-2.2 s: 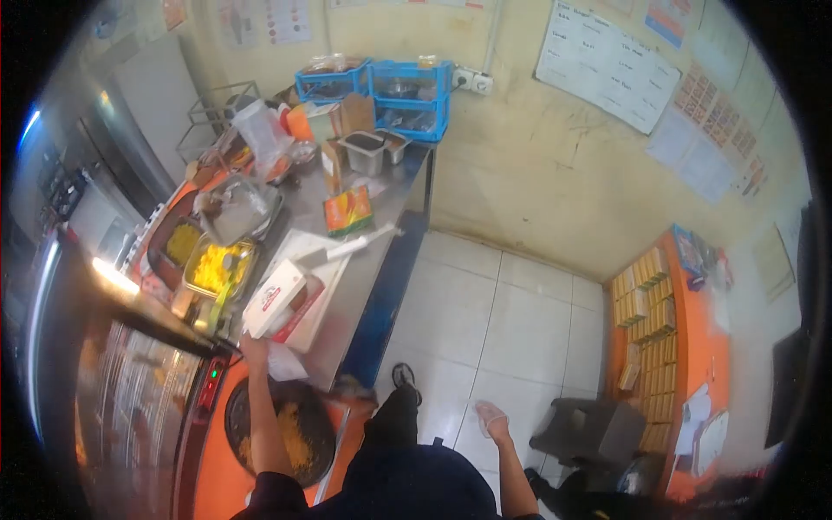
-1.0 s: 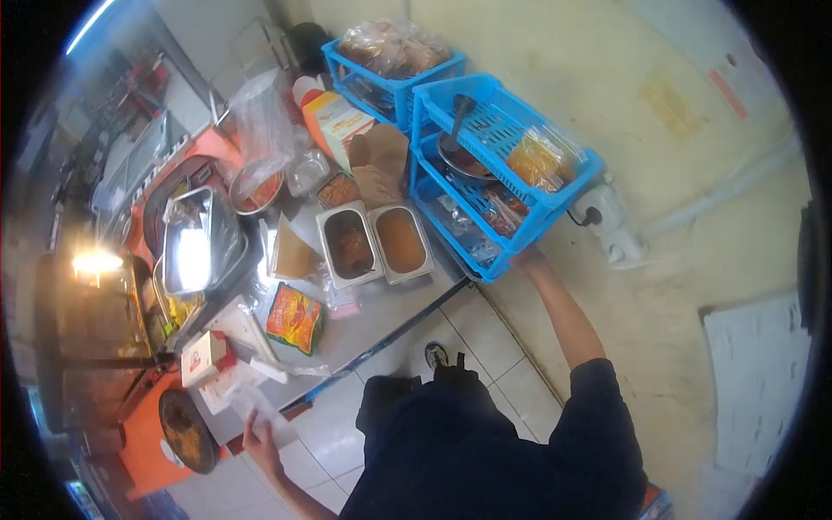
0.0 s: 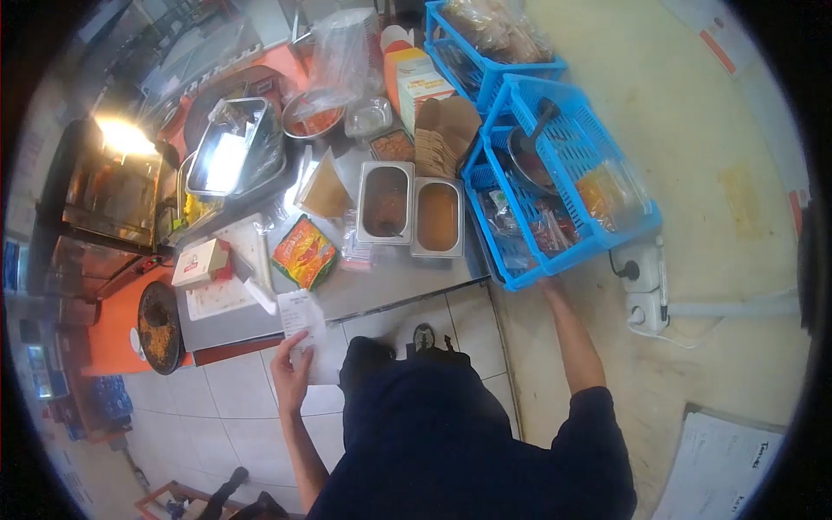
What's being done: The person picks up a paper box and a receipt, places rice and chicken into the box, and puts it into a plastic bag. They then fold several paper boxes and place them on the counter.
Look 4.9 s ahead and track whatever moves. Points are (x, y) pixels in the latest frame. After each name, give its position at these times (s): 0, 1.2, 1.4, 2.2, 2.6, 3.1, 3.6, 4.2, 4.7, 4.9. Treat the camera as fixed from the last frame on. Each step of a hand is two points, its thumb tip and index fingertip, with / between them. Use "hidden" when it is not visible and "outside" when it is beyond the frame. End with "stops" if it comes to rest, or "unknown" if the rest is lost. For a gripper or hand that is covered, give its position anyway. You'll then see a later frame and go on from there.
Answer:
white paper receipt: (307, 333) (425, 297) (485, 195) (411, 282) (444, 300) (450, 301) (412, 336) (145, 340) (169, 242) (170, 231)
small clear sauce packet: hidden hidden hidden hidden (545, 284) (558, 308) (513, 355) (267, 324) (209, 313) (183, 276)
black serving spoon: (536, 129) (536, 129) (536, 129) (466, 197) (437, 226) (435, 231) (435, 231) hidden hidden hidden
left hand: (312, 351)/(307, 334) (425, 267)/(430, 268) (524, 125)/(511, 169) (438, 211)/(437, 234) (440, 250)/(445, 263) (455, 261)/(454, 269) (417, 303)/(422, 308) (164, 362)/(154, 351) (170, 263)/(170, 252) (167, 247)/(172, 241)

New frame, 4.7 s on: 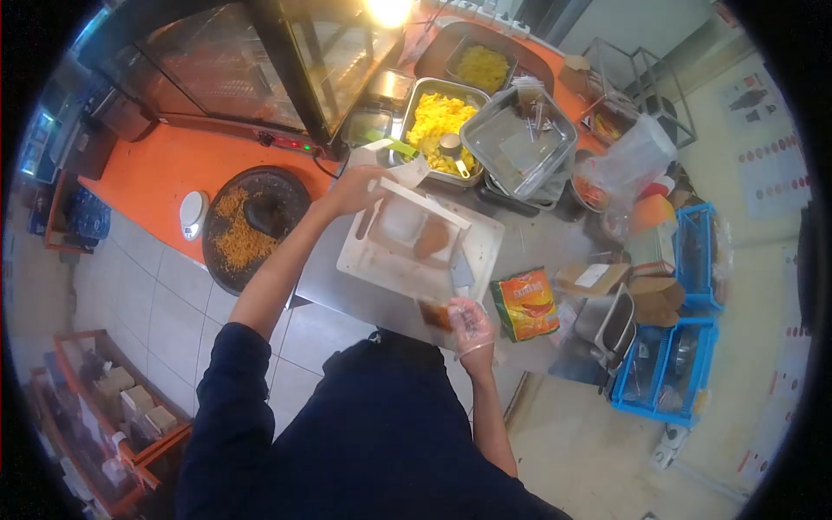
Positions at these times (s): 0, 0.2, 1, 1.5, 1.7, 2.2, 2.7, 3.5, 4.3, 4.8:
cream and red paper food box: (413, 224) (419, 217) (413, 228) (455, 321) (460, 448) outside outside outside stops
white paper receipt: (400, 172) (412, 163) (288, 290) (349, 477) outside outside outside outside outside outside
small clear sauce packet: (435, 315) (407, 236) hidden hidden hidden hidden outside hidden hidden hidden
left hand: (385, 198)/(391, 184) (396, 178)/(398, 171) (373, 215)/(375, 209) (450, 358)/(457, 345) (455, 464)/(466, 458) outside outside outside outside outside
right hand: (452, 313)/(450, 306) (420, 247)/(419, 236) (439, 257)/(441, 255) (452, 373)/(453, 368) (433, 485)/(437, 483) outside outside outside outside outside

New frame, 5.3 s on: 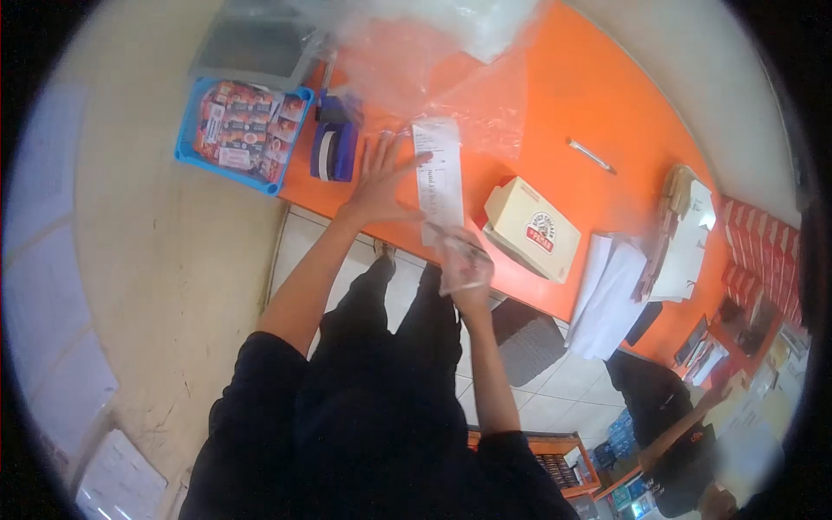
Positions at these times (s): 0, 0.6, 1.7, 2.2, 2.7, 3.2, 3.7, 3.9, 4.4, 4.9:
dark ballpoint pen: (458, 242) (454, 203) (458, 190) stops
clear plastic carrier bag: (429, 84) (429, 84) (429, 84) (429, 84) (429, 84) (429, 84) (429, 84) (429, 84) (403, 55) (391, 57)
left hand: (419, 215)/(431, 156) (405, 217)/(430, 156) (453, 361)/(476, 323) (538, 230)/(539, 222) (529, 206)/(543, 160) (493, 230)/(499, 213) (500, 262)/(516, 234) (498, 253)/(510, 229) (375, 24)/(368, 23) (393, 11)/(389, 4)
right hand: (450, 246)/(454, 233) (440, 207)/(446, 200) (510, 322)/(524, 294) (526, 403)/(535, 363) (572, 259)/(587, 232) (582, 260)/(598, 238) (552, 285)/(577, 250) (554, 281)/(570, 248) (548, 278)/(546, 258) (550, 275)/(563, 249)

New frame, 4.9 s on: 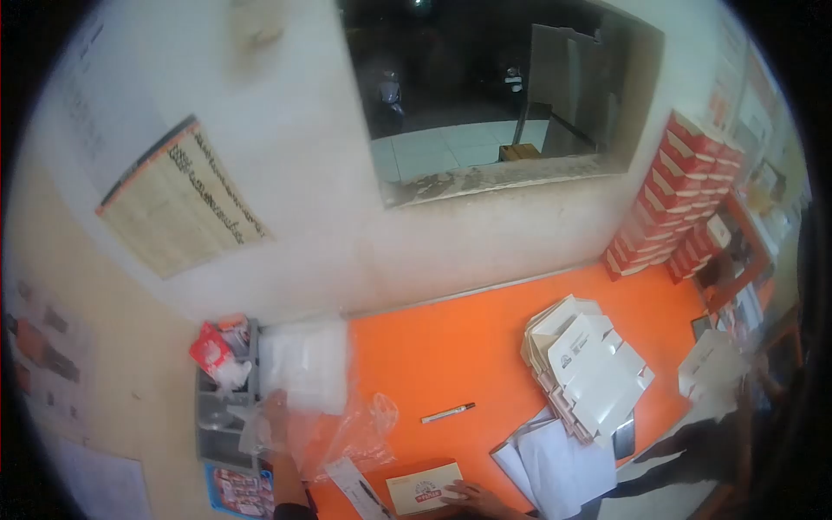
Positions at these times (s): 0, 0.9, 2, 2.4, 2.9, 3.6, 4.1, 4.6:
clear plastic carrier bag: (299, 426) outside outside outside outside outside outside outside
left hand: (279, 400)/(275, 396) outside outside outside outside outside outside outside
right hand: (461, 508)/(446, 495) outside (458, 510)/(460, 504) outside outside outside (500, 507)/(506, 502) (430, 506)/(405, 481)

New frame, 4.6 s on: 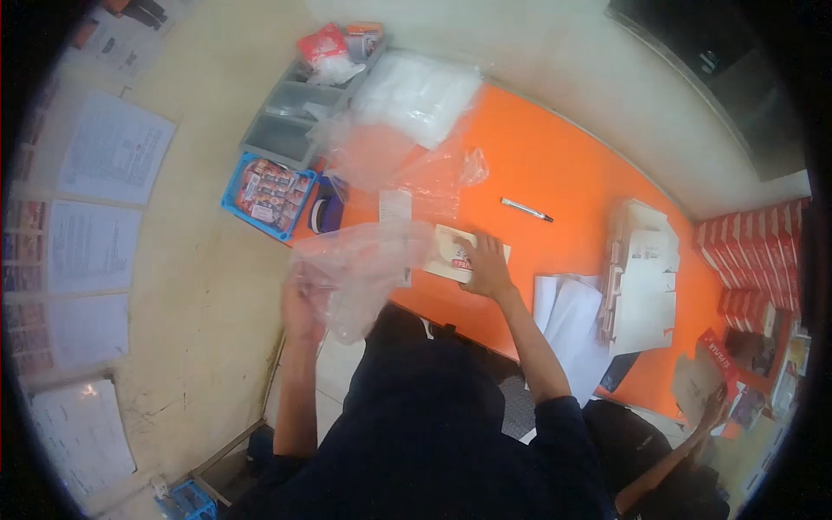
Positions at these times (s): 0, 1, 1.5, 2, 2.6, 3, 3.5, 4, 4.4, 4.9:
cream and red paper food box: (463, 256) (405, 267) (472, 276) (454, 244) (467, 267) stops
clear plastic carrier bag: (360, 266) (478, 265) (477, 281) (454, 246) (444, 197) (438, 165) stops
clear disposable plastic glove: hidden hidden hidden hidden (333, 71) (339, 56) (329, 59) (313, 47) (342, 33) (494, 185)
left hand: (302, 261)/(318, 253) (400, 237)/(407, 232) (421, 264)/(434, 250) (413, 212)/(412, 177) (291, 77)/(290, 67) (329, 51)/(327, 50) (322, 52)/(323, 40) (327, 62)/(332, 55) (317, 60)/(326, 40) (382, 186)/(382, 148)
right hand: (461, 285)/(462, 241) (418, 293)/(441, 242) (470, 287)/(471, 264) (448, 262)/(432, 241) (344, 66)/(349, 62) (341, 60)/(346, 53) (332, 60)/(335, 61) (317, 53)/(319, 54) (341, 52)/(357, 46) (452, 184)/(467, 174)

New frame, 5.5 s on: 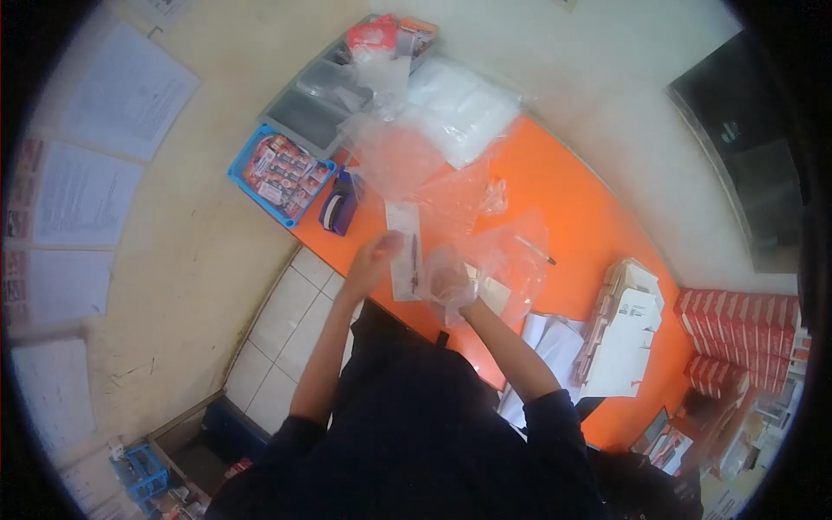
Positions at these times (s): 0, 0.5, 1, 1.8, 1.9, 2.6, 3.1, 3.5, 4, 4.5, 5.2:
white paper receipt: (404, 250) (420, 219) (514, 316) (478, 312) (475, 310) hidden hidden hidden hidden hidden hidden
clear plastic carrier bag: (491, 279) (491, 279) (488, 285) (478, 309) (478, 307) (468, 305) (467, 306) (462, 298) (462, 301) (458, 283) (517, 350)
left hand: (406, 251)/(402, 243) (419, 221)/(416, 209) (519, 309)/(522, 292) (490, 280)/(482, 273) (490, 279)/(482, 271) (475, 304)/(473, 290) (463, 321)/(468, 301) (472, 305)/(485, 280) (477, 300)/(492, 273) (463, 310)/(460, 286) (434, 353)/(462, 342)
right hand: (423, 273)/(428, 268) (440, 277)/(450, 261) (505, 307)/(513, 301) (452, 363)/(474, 342) (452, 361)/(478, 339) (428, 350)/(440, 336) (432, 350)/(436, 332) (432, 349)/(443, 338) (430, 347)/(443, 330) (458, 344)/(469, 319) (491, 418)/(512, 408)

